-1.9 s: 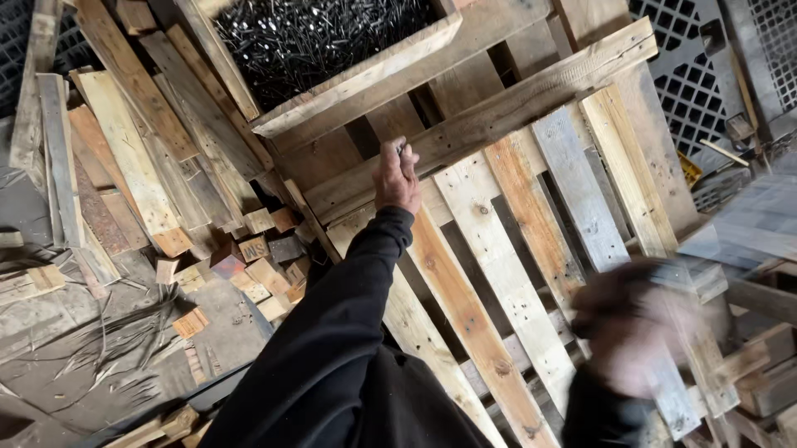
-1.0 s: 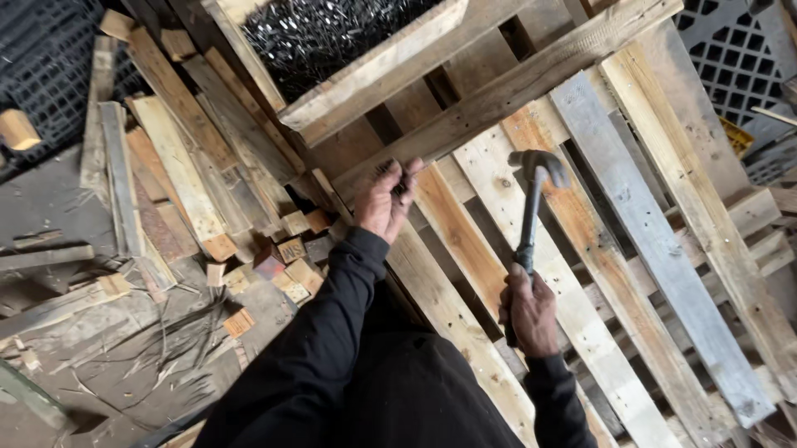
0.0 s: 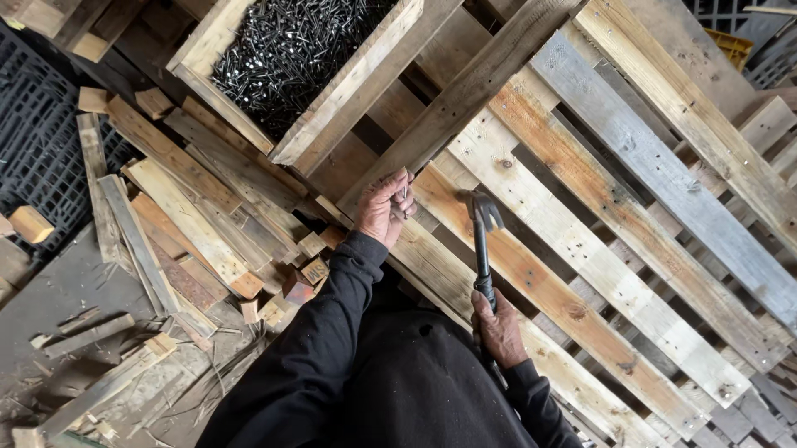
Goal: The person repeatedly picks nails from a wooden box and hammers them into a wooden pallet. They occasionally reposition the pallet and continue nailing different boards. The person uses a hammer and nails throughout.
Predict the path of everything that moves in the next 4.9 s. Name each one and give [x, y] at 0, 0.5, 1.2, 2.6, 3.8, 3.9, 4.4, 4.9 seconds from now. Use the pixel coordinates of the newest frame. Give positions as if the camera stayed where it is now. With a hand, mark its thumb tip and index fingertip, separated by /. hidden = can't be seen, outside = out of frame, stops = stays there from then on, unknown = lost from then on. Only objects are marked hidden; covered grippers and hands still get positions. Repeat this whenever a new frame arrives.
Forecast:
claw hammer with black grip: [481, 253] [474, 260] [487, 258] [652, 230] [459, 232] [477, 210] [478, 225] [502, 240]
handful of dark nails: [403, 193] [409, 181] [418, 181] [394, 187] [378, 180] [383, 177] [387, 188] [408, 192]
left hand: [400, 173]/[408, 179] [401, 170]/[408, 175] [434, 175]/[432, 167] [413, 182]/[410, 180] [385, 171]/[383, 178] [385, 168]/[386, 175] [402, 176]/[405, 172] [425, 183]/[422, 178]
right hand: [475, 293]/[474, 300] [469, 305]/[465, 309] [477, 300]/[475, 304] [547, 300]/[530, 291] [475, 255]/[475, 263] [491, 265]/[489, 271] [487, 280]/[491, 289] [506, 294]/[503, 301]

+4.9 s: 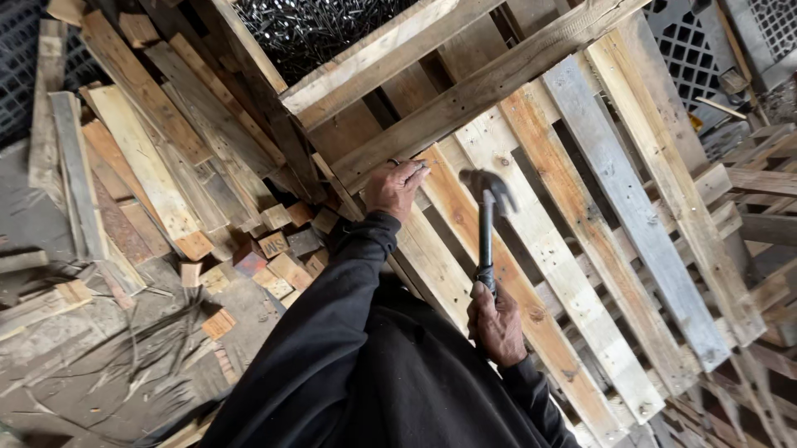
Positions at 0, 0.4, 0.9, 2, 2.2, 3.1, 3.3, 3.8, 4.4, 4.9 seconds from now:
claw hammer with black grip: [486, 236] [473, 214] [495, 189] [560, 134] [725, 228] [552, 208] [485, 239] [482, 208] [643, 134] [524, 148]
handful of dark nails: [408, 174] [406, 168] [367, 134] [367, 126] [365, 129] [409, 167] [412, 173] [415, 168] [375, 130] [377, 131]
left hand: [427, 169]/[424, 164] [425, 168]/[425, 159] [370, 102]/[374, 112] [365, 101]/[362, 82] [363, 105]/[356, 93] [426, 160]/[424, 155] [430, 166]/[428, 160] [435, 166]/[432, 153] [384, 103]/[371, 108] [368, 103]/[369, 102]
right hand: [481, 286]/[475, 294] [478, 266]/[473, 273] [502, 249]/[490, 261] [541, 202]/[534, 217] [638, 244]/[590, 212] [504, 274]/[502, 263] [479, 279]/[478, 284] [493, 265]/[490, 270] [590, 232]/[564, 233] [537, 230]/[520, 223]

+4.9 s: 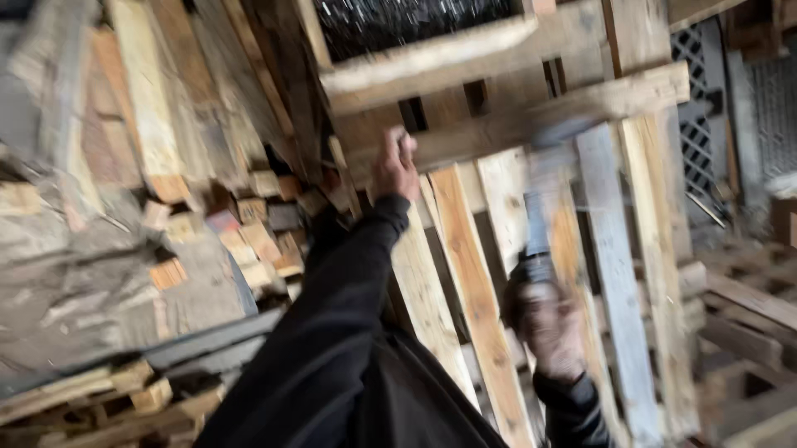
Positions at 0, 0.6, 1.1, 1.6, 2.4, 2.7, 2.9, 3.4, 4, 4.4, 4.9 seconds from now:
claw hammer with black grip: [539, 212] [709, 306] [492, 267] [456, 292] [501, 262] [493, 265] [563, 231] [579, 203] [499, 233] [458, 249] [453, 243]
handful of dark nails: [403, 148] [399, 138] [364, 170] [380, 212] [382, 213] hidden hidden hidden hidden hidden [345, 228]
left hand: [404, 119]/[405, 119] [412, 119]/[400, 118] [378, 150]/[384, 148] [401, 205]/[402, 196] [401, 208]/[398, 193] [343, 207]/[347, 209] [339, 204]/[336, 210] [335, 208]/[329, 207] [343, 201]/[343, 198] [347, 203]/[343, 204] [342, 212]/[356, 211]
right hand: [529, 293]/[514, 280] [567, 314]/[546, 294] [464, 326]/[459, 322] [439, 346]/[440, 341] [483, 328]/[468, 319] [476, 314]/[466, 317] [541, 311]/[515, 323] [560, 293]/[541, 303] [672, 313]/[652, 291] [471, 304]/[463, 305] [451, 301]/[446, 312]

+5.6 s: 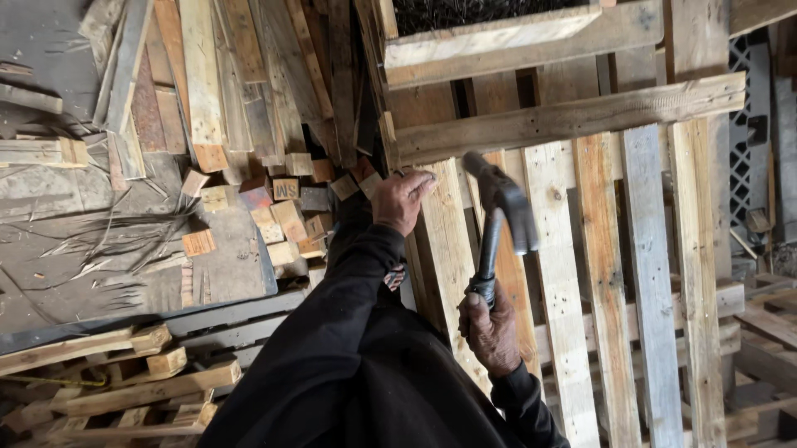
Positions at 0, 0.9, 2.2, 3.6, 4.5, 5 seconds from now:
claw hammer with black grip: [489, 243] [773, 313] [486, 220] [515, 343] [750, 397] hidden
left hand: [436, 179]/[434, 173] [401, 194]/[403, 198] [395, 188]/[400, 191] [399, 205]/[386, 210] [454, 219]/[448, 232] [472, 51]/[470, 61]
right hand: [473, 293]/[468, 292] [657, 302]/[605, 268] [503, 251]/[498, 246] [495, 387]/[480, 381] outside/[612, 420] [549, 125]/[543, 105]

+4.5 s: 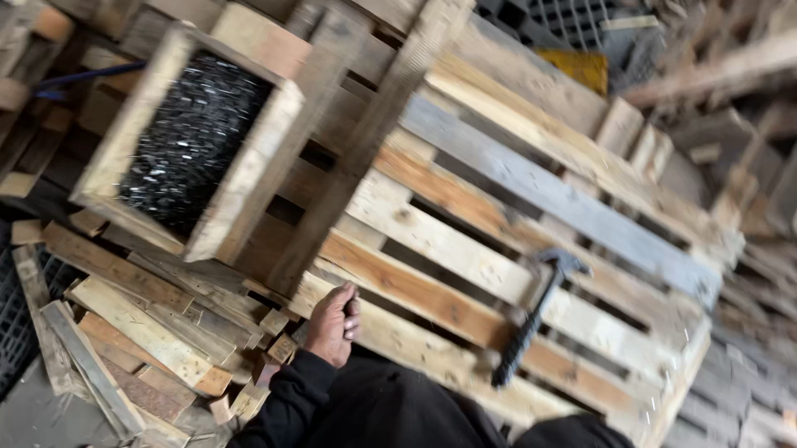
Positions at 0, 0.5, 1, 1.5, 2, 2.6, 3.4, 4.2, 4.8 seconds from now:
handful of dark nails: hidden hidden [206, 141] [198, 138] [137, 197] [144, 200] [144, 196] [183, 138] [170, 141]
left hand: [345, 284]/[350, 296] [228, 174]/[237, 179] [206, 123]/[206, 125] [197, 126]/[191, 123] [133, 192]/[135, 187] [141, 188]/[140, 185] [140, 184]/[142, 181] [137, 138]/[168, 126] [127, 144]/[155, 130]
right hand: outside [271, 224]/[255, 213] [234, 117]/[209, 74] [222, 113]/[206, 86] [133, 188]/[120, 164] [161, 183]/[142, 168] [178, 169]/[164, 160] [197, 113]/[194, 105] [229, 115]/[212, 114]

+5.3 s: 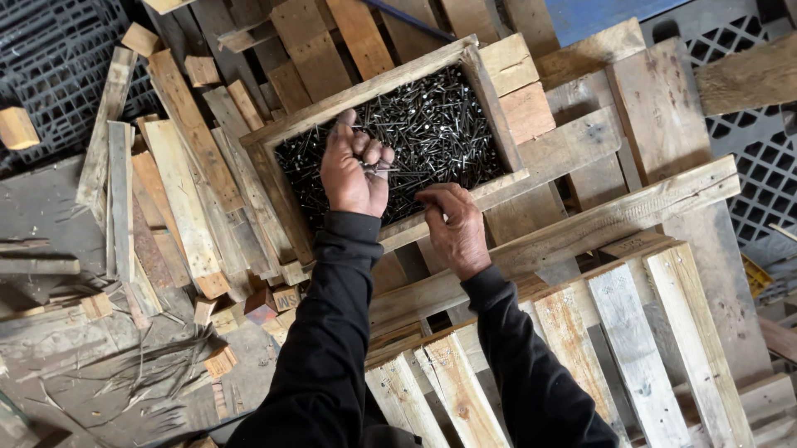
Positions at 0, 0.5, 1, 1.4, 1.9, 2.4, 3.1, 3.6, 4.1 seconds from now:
handful of dark nails: [372, 165] [415, 195] [558, 444] outside outside outside outside outside [636, 447]
left hand: [339, 129]/[352, 120] [386, 163]/[412, 174] [570, 408]/[582, 416] outside outside outside outside outside outside
right hand: [433, 203]/[424, 192] [463, 256]/[455, 240] outside outside outside outside outside outside outside

